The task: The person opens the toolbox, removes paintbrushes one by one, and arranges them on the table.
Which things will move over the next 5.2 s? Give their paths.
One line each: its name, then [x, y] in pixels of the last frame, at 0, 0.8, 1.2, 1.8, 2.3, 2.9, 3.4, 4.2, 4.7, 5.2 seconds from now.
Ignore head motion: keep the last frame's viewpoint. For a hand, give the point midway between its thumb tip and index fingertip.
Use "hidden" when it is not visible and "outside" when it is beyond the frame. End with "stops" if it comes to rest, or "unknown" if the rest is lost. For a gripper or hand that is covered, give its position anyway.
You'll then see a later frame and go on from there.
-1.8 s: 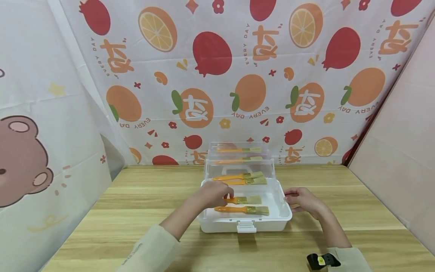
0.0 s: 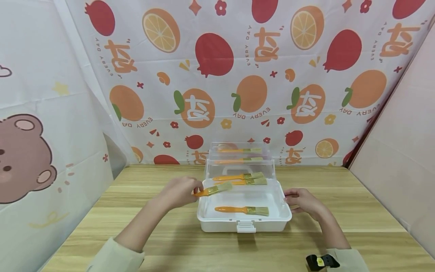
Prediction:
orange-handled paintbrush: [208, 192] [193, 186] [187, 189] [178, 198] [182, 200] [188, 200] [191, 202] stops
left hand: [188, 198] [173, 194] [168, 196] [165, 201] [169, 202] [173, 204] [178, 204] [179, 204] [180, 203] [180, 187]

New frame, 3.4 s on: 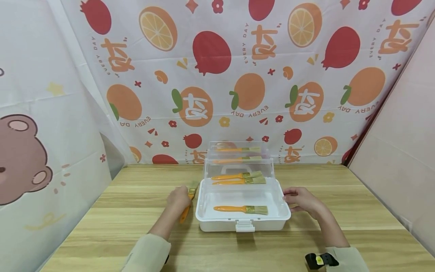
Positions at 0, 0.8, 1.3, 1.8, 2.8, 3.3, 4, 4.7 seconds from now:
left hand: [176, 203] [177, 204] [178, 202] [178, 186] [221, 200] [226, 212] [222, 211] [223, 211]

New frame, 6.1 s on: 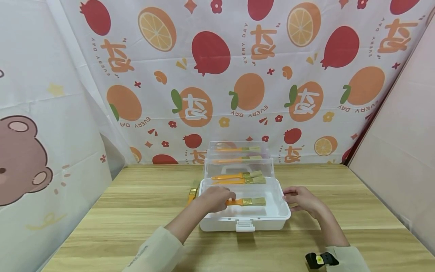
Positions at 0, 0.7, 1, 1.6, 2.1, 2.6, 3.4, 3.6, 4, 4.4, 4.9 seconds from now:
orange-handled paintbrush: [239, 202] [237, 199] [233, 197] [213, 187] [198, 186] [185, 186] [171, 191] [171, 192] [171, 194] [176, 198] [180, 201]
left hand: [217, 204] [214, 202] [211, 200] [192, 194] [176, 193] [164, 195] [155, 202] [154, 203] [157, 202] [163, 204] [167, 206]

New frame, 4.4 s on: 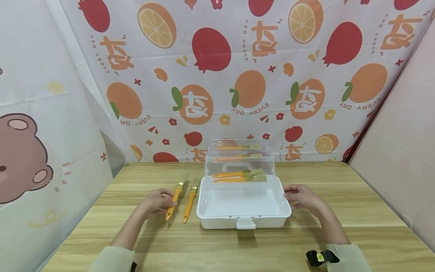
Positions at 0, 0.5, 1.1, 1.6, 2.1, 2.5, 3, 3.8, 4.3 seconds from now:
orange-handled paintbrush: [176, 196] [181, 199] [184, 199] [184, 199] [185, 200] stops
left hand: [163, 202] [168, 203] [171, 204] [171, 204] [172, 205] [172, 206] [172, 206] [186, 175] [217, 172]

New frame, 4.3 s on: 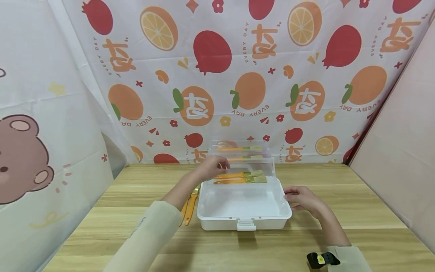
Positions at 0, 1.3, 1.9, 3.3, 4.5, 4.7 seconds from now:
orange-handled paintbrush: [241, 181] [241, 181] [240, 180] [238, 176] [228, 175] [227, 176]
left hand: [216, 172] [223, 183] [220, 182] [220, 180] [208, 180] [207, 181]

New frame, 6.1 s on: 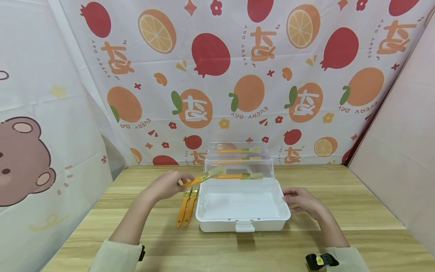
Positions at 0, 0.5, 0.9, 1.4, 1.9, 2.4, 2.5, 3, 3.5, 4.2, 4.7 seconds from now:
orange-handled paintbrush: [198, 180] [187, 184] [180, 191] [175, 196] [173, 201] [175, 204] [175, 204] stops
left hand: [177, 187] [168, 192] [164, 198] [162, 200] [160, 204] [161, 208] [161, 208] [164, 210] [164, 210] [164, 211] [163, 207]

